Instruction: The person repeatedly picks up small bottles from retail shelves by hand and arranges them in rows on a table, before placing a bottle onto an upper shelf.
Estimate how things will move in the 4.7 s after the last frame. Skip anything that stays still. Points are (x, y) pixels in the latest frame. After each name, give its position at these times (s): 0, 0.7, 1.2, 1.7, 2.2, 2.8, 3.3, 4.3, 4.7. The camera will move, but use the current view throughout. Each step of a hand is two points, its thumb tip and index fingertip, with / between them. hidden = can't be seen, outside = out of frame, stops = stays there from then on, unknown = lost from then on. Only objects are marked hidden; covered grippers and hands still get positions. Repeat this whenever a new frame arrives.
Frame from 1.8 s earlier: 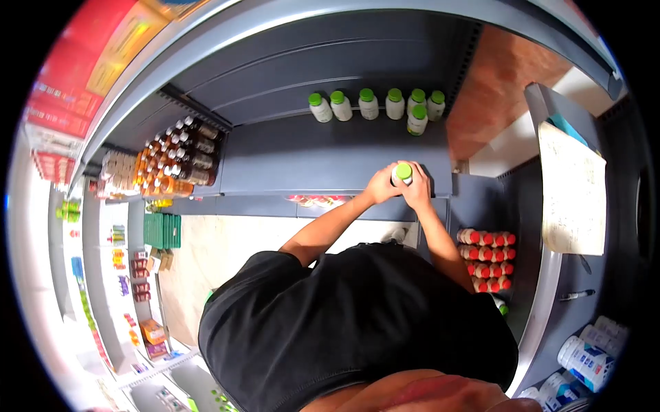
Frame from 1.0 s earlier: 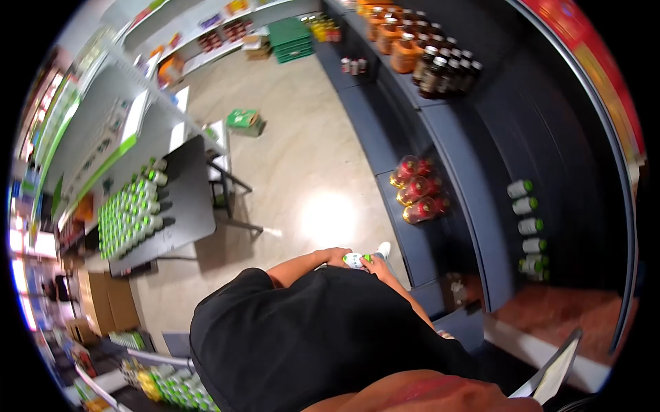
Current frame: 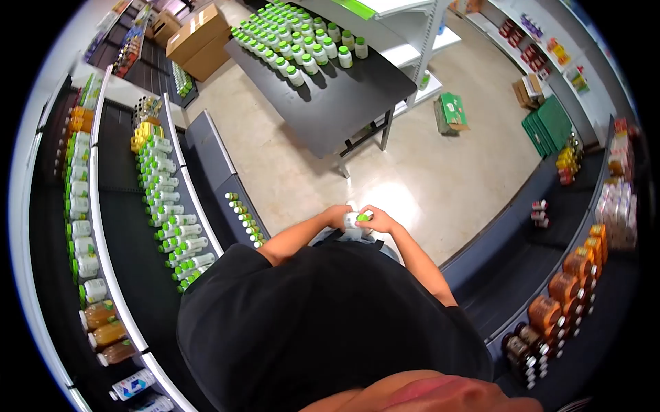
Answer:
white bottle with green cap: (357, 219) (358, 143) (342, 87) (326, 54) (338, 65) stops
left hand: (344, 232)/(352, 215) (355, 156)/(355, 138) (343, 96)/(338, 88) (335, 61)/(325, 56) (349, 138)/(346, 138) (451, 215)/(448, 218) (476, 210)/(474, 210) (371, 285)/(365, 284) (364, 336)/(358, 335)
right hand: (358, 224)/(361, 214) (359, 148)/(354, 137) (343, 93)/(339, 84) (325, 59)/(324, 54) (345, 68)/(343, 60) (403, 148)/(399, 148) (400, 176)/(399, 176) (339, 209)/(337, 211) (342, 279)/(342, 280)

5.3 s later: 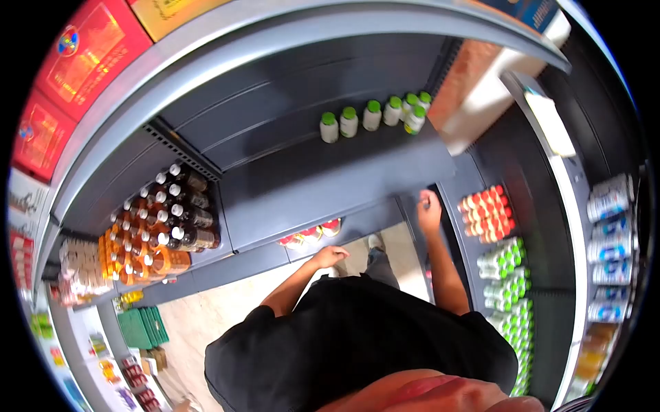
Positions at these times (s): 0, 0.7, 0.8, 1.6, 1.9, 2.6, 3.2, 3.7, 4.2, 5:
white bottle with green cap: (415, 119) (414, 120) (411, 126) (368, 175) (366, 175) (328, 275) (311, 343) (283, 373) (272, 390) outside
left hand: (344, 255)/(349, 255) (374, 242)/(376, 237) (376, 238)/(377, 231) (385, 164)/(380, 163) (380, 167)/(373, 169) (330, 269)/(324, 270) (305, 349)/(307, 345) (281, 375)/(286, 371) (271, 391)/(278, 393) outside
right hand: (422, 199)/(423, 194) (409, 113)/(415, 108) (406, 120)/(410, 116) (362, 181)/(359, 172) (359, 183)/(357, 175) (333, 283)/(323, 275) (316, 341)/(311, 339) (283, 370)/(283, 367) (273, 380)/(275, 386) outside

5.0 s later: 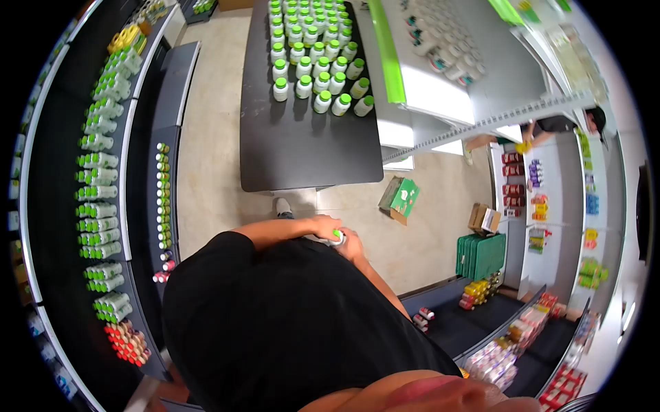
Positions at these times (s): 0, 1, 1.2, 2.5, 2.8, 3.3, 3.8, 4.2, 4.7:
white bottle with green cap: (337, 237) (303, 118) (303, 110) stops
left hand: (338, 241)/(335, 228) (308, 113)/(298, 107) (312, 109)/(298, 99) (364, 308)/(358, 306) (364, 310)/(359, 307) (266, 356)/(267, 352) outside outside outside
right hand: (333, 244)/(338, 230) (303, 118)/(303, 105) (300, 109)/(304, 99) (309, 239)/(308, 239) (294, 264)/(293, 263) (237, 296)/(236, 295) (213, 291)/(214, 288) (194, 342)/(194, 339) outside

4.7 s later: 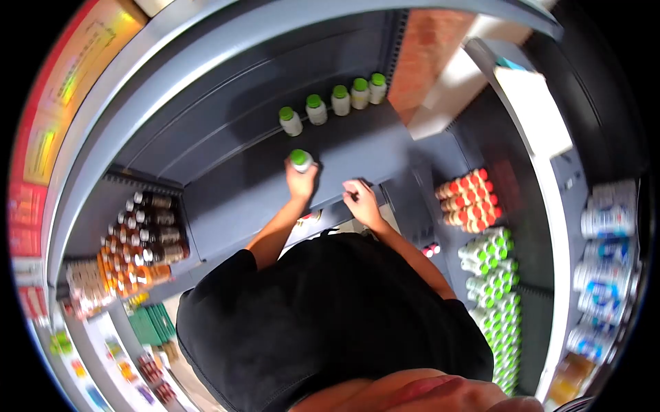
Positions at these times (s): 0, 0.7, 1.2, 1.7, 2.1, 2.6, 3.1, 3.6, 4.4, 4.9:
white bottle with green cap: (301, 161) (333, 177) (368, 308) (374, 352) (363, 385) outside outside outside stops
left hand: (315, 164)/(299, 155) (346, 188)/(328, 176) (376, 319)/(365, 314) (388, 360)/(375, 361) (372, 392)/(363, 395) outside outside outside outside (368, 402)/(365, 395)
right hand: (346, 195)/(348, 184) (326, 182)/(326, 175) (362, 315)/(365, 305) (371, 363)/(371, 357) (356, 397)/(356, 392) outside outside outside outside unknown

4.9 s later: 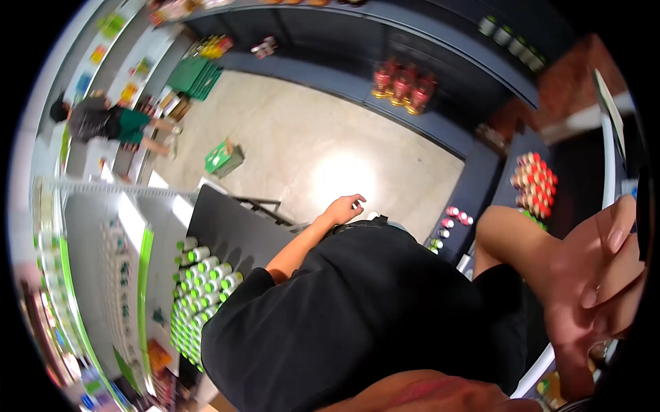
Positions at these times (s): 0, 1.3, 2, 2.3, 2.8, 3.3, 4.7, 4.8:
white bottle with green cap: (527, 56) (527, 56) (527, 56) (528, 54) (525, 57) (489, 49) (408, 117) (399, 127)
white bottle with green cap: (536, 63) (536, 63) (539, 59) (541, 59) (538, 61) (500, 42) hidden hidden
left hand: (361, 209)/(363, 202) (441, 94)/(443, 94) (456, 77)/(455, 76) (473, 72)/(472, 71) (474, 68)/(475, 67) (501, 47)/(494, 39) (424, 116)/(408, 114) (417, 127)/(401, 124)

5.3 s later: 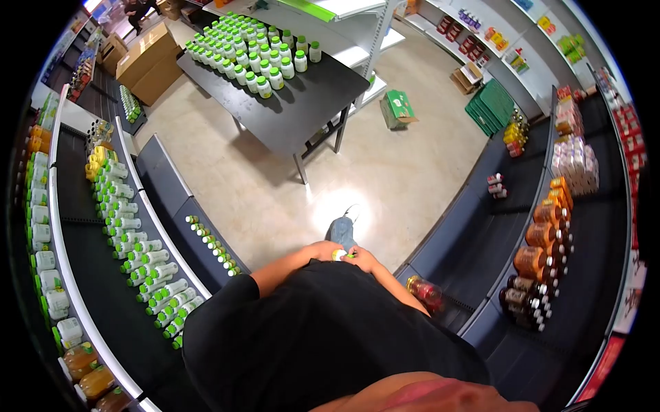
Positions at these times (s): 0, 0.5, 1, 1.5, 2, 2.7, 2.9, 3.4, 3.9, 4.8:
white bottle with green cap: (342, 255) (353, 167) (361, 119) (346, 66) (328, 59) (329, 62) (329, 62) (329, 62) hidden hidden
left hand: (338, 262)/(342, 253) (348, 173)/(354, 158) (357, 115)/(358, 109) (349, 61)/(343, 55) (343, 46)/(333, 46) (404, 161)/(405, 166) (428, 163)/(425, 165) (444, 164)/(443, 165) (459, 175)/(458, 176) (440, 388)/(435, 389)
right hand: (341, 258)/(351, 254) (355, 158)/(358, 156) (360, 107)/(365, 104) (345, 55)/(346, 51) (330, 51)/(329, 51) (366, 87)/(365, 85) (378, 93)/(376, 91) (384, 116)/(384, 116) (386, 179)/(385, 179) (339, 271)/(340, 269)

